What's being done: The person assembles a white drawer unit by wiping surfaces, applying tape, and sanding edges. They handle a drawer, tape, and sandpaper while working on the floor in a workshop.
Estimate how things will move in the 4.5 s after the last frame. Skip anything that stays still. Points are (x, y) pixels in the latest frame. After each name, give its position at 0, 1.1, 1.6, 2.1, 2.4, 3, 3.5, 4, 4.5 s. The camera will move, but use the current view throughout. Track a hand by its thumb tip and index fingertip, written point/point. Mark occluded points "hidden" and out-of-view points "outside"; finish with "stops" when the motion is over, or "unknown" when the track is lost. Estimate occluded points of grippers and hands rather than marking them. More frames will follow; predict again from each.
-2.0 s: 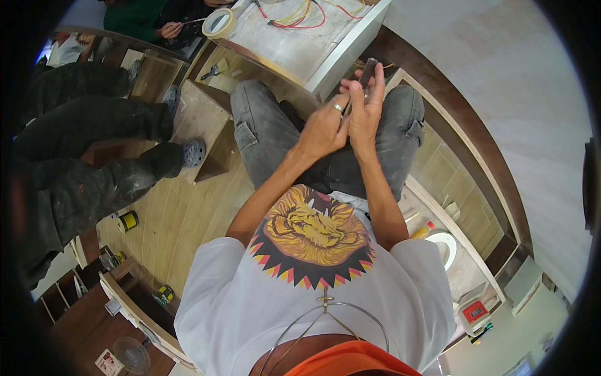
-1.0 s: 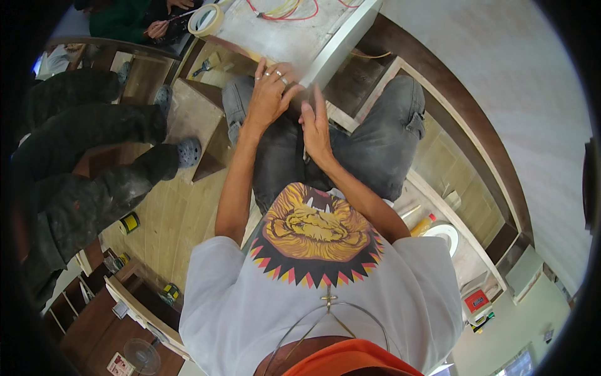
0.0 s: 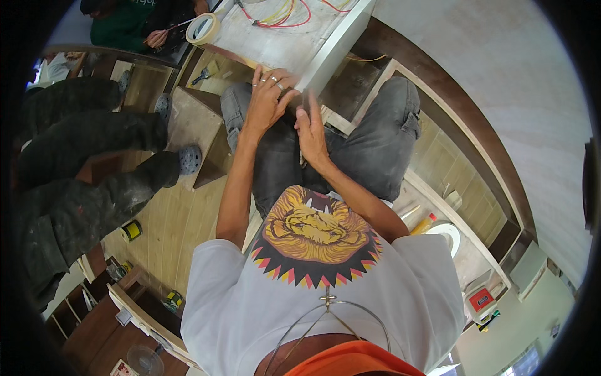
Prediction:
flat metal blade with taped handle: (304, 130) (305, 129) (348, 116) (349, 112) (345, 115) (328, 109) (309, 113) (378, 107) (407, 175)
left hand: (296, 92)/(297, 80) (297, 95)/(297, 82) (319, 89)/(313, 89) (323, 85)/(318, 78) (320, 83)/(315, 74) (309, 69)/(310, 67) (299, 74)/(301, 67) (319, 49)/(315, 42) (307, 34)/(305, 22)
right hand: (300, 108)/(310, 89) (304, 110)/(312, 93) (351, 99)/(361, 87) (353, 96)/(363, 84) (348, 98)/(358, 85) (327, 93)/(340, 77) (310, 88)/(319, 75) (384, 84)/(390, 74) (403, 171)/(423, 166)

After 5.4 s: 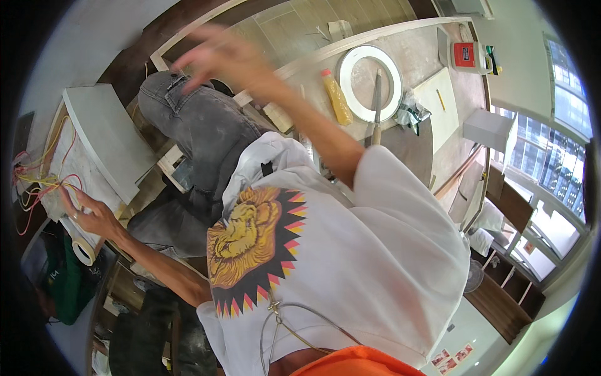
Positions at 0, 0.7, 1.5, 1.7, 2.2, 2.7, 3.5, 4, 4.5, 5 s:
crumpled off-white rag: (56, 200) (56, 200) (62, 181) (58, 184) (75, 223) (126, 153) (89, 101) (90, 108) (84, 105) (127, 172)
left hand: (76, 189)/(62, 187) (99, 206)/(88, 206) (57, 196)/(54, 203) (51, 198)/(47, 205) (64, 235)/(59, 236) (95, 190)/(90, 187) (103, 181)/(98, 179) (103, 183)/(99, 180) (103, 184)/(100, 182) (99, 188)/(96, 186)
right hand: (199, 53)/(186, 32) (218, 57)/(207, 43) (161, 101)/(147, 90) (160, 100)/(147, 89) (98, 204)/(70, 182) (121, 159)/(121, 141) (87, 111)/(87, 97) (88, 114)/(82, 100) (79, 105)/(77, 91) (128, 175)/(115, 166)

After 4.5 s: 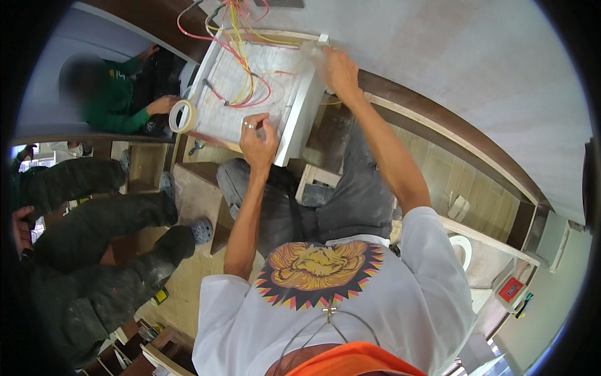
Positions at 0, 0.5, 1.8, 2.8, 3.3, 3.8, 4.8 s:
crumpled off-white rag: (315, 58) (290, 145) (298, 147) (300, 176) (297, 177) (296, 177) (319, 153)
left hand: (266, 121)/(266, 116) (260, 118)/(260, 114) (251, 117)/(252, 113) (254, 117)/(255, 113) (256, 116)/(256, 112) (257, 115)/(256, 111) (282, 127)/(278, 115)
right hand: (316, 54)/(323, 44) (290, 146)/(292, 130) (297, 149)/(300, 136) (293, 162)/(298, 157) (293, 163)/(298, 159) (293, 163)/(299, 159) (321, 140)/(323, 138)

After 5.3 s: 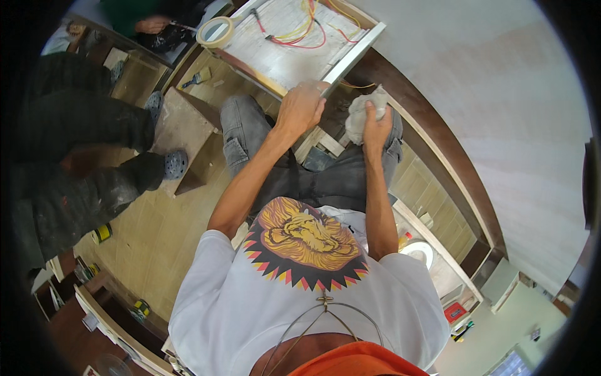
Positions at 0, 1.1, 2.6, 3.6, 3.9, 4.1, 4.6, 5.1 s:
crumpled off-white rag: (364, 115) (329, 49) (283, 7) stops
left hand: (320, 101)/(324, 86) (306, 120)/(305, 110) (302, 86)/(308, 87) (362, 105)/(356, 113) (377, 108)/(369, 112) (363, 84)/(356, 94) outside/(245, 27) outside
right hand: (370, 102)/(372, 102) (317, 53)/(321, 36) (417, 169)/(422, 164) (419, 129)/(423, 123) (489, 102)/(494, 92) unknown

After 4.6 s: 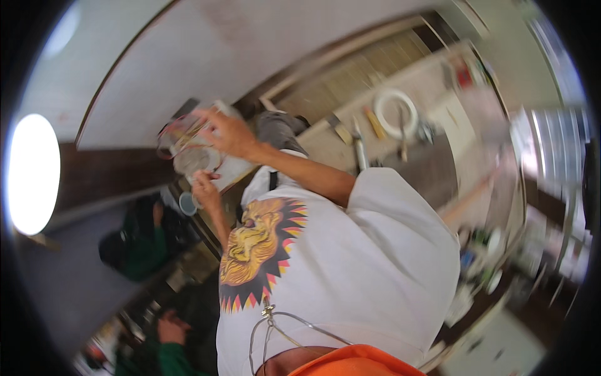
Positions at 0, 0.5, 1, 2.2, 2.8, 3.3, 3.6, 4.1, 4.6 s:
short white edge-banding strip: hidden (455, 186) (455, 186) (455, 186) (455, 186) (455, 186) (449, 180) (441, 170) (344, 170)
left hand: (200, 169)/(212, 174) (204, 131)/(208, 132) (187, 98)/(190, 99) (293, 173)/(292, 179) (296, 199)/(294, 202) (363, 238)/(359, 241) (360, 241)/(357, 245) (366, 231)/(364, 238) (336, 177)/(343, 179)
right hand: (202, 135)/(198, 113) (335, 168)/(344, 158) (329, 217)/(337, 213) (366, 264)/(367, 259) (427, 256)/(429, 253) (434, 215)/(435, 213) (440, 202)/(440, 205) (437, 189)/(437, 189) (353, 195)/(349, 199)

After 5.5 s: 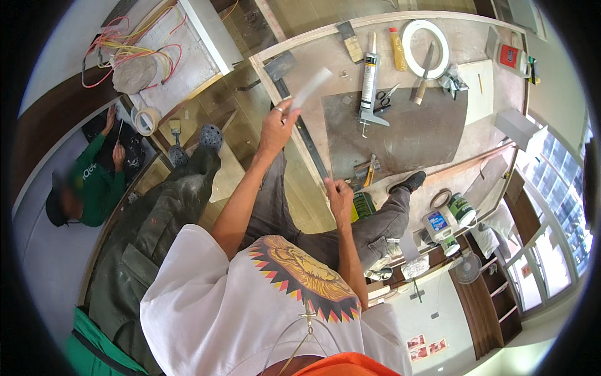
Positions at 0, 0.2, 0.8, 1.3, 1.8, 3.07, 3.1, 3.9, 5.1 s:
short white edge-banding strip: (308, 91) (274, 81) (277, 89) (259, 102) (258, 129) (238, 80) (237, 77) (236, 63) (235, 61)
left hand: (296, 109)/(292, 100) (281, 87)/(283, 89) (284, 83)/(284, 86) (273, 110)/(273, 110) (268, 133)/(269, 132) (242, 75)/(242, 73) (241, 74)/(241, 72) (235, 59)/(234, 55) (236, 56)/(234, 52)
right hand: (329, 181)/(330, 189) (344, 200)/(340, 201) (428, 165)/(424, 173) (292, 112)/(292, 93) (265, 118)/(265, 115) (246, 51)/(245, 43) (249, 46)/(248, 39) (233, 55)/(233, 49) (236, 55)/(234, 49)

